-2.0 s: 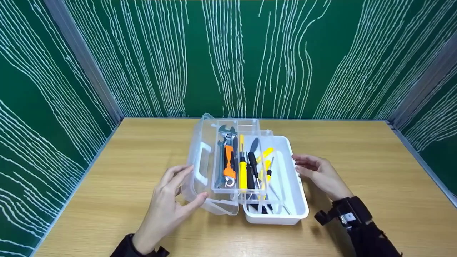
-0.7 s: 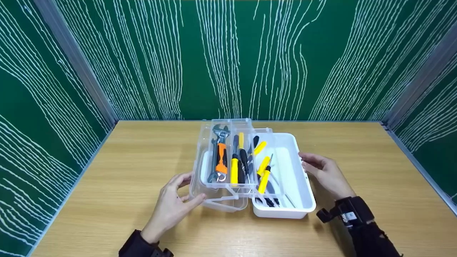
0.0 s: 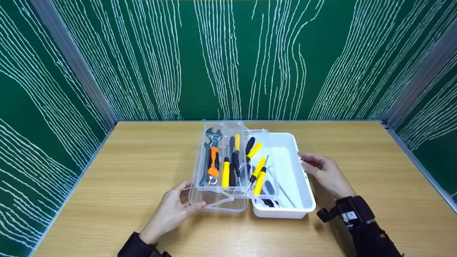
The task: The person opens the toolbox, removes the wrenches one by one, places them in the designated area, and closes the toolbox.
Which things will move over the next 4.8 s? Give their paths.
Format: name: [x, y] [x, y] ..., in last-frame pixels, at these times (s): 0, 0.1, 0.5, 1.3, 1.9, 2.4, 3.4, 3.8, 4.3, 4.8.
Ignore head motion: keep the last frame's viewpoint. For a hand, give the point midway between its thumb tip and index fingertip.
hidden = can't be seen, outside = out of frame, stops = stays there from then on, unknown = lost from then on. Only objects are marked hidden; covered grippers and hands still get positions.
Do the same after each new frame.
left hand: [210, 191] [212, 193] [212, 196] [206, 190] [200, 178] [203, 164] [217, 148] [217, 146] [213, 146] [217, 146]
right hand: [308, 156] [309, 156] [309, 156] [312, 155] [315, 151] [310, 150] [298, 158] [291, 162] [285, 161] [278, 155]

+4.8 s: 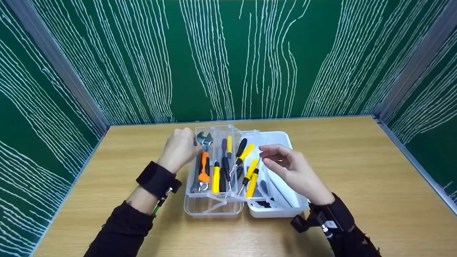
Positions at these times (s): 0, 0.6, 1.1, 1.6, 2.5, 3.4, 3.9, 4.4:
silver double open-end wrench: [196, 170] [196, 170] [196, 170] [196, 170] [195, 169] [195, 166] [195, 162] [199, 155]
left hand: [209, 148] [212, 145] [211, 144] [213, 144] [214, 146] [210, 147] [209, 141] [209, 130]
right hand: [270, 155] [265, 152] [258, 151] [257, 152] [257, 151] [258, 151] [258, 151] [255, 154]

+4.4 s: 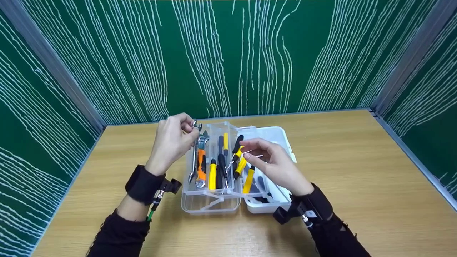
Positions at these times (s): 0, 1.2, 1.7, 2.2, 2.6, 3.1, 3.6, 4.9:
silver double open-end wrench: [195, 152] [212, 151] [218, 153] [223, 151] [227, 149] [231, 151] [235, 152] [257, 144]
left hand: [204, 127] [213, 125] [217, 128] [221, 130] [225, 130] [229, 131] [232, 131] [215, 130]
right hand: [251, 150] [239, 161] [236, 162] [236, 164] [239, 164] [242, 162] [246, 163] [267, 154]

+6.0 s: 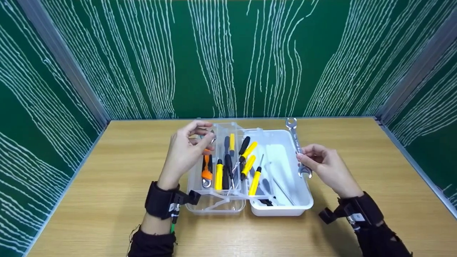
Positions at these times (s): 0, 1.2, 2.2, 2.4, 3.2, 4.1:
silver double open-end wrench: [298, 147] [329, 154] [329, 163] [328, 164] stops
left hand: [223, 129] [218, 129] [212, 126] [210, 126] [206, 125] [206, 126]
right hand: [306, 155] [336, 159] [338, 166] [338, 167] [338, 169] [339, 173]

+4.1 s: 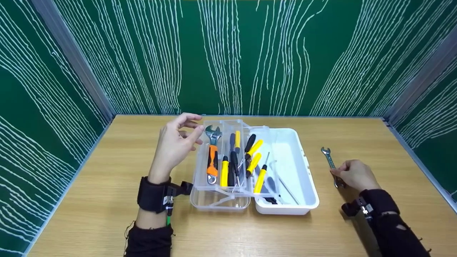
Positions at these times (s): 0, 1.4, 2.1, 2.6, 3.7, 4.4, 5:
left hand: [212, 122] [213, 125] [214, 128] [216, 130] [220, 134] stops
right hand: [344, 173] [345, 161] [344, 143] [332, 135] [310, 132] [303, 136] [296, 139]

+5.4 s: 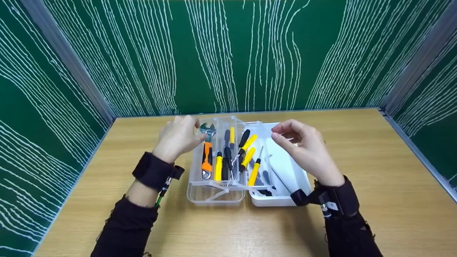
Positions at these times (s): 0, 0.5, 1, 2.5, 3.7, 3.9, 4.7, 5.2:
left hand: [212, 133] [218, 133] [220, 131] [220, 128] [222, 132] [222, 132] [223, 132] [217, 130]
right hand: [281, 133] [272, 139] [272, 140] [270, 142] [262, 146] stops

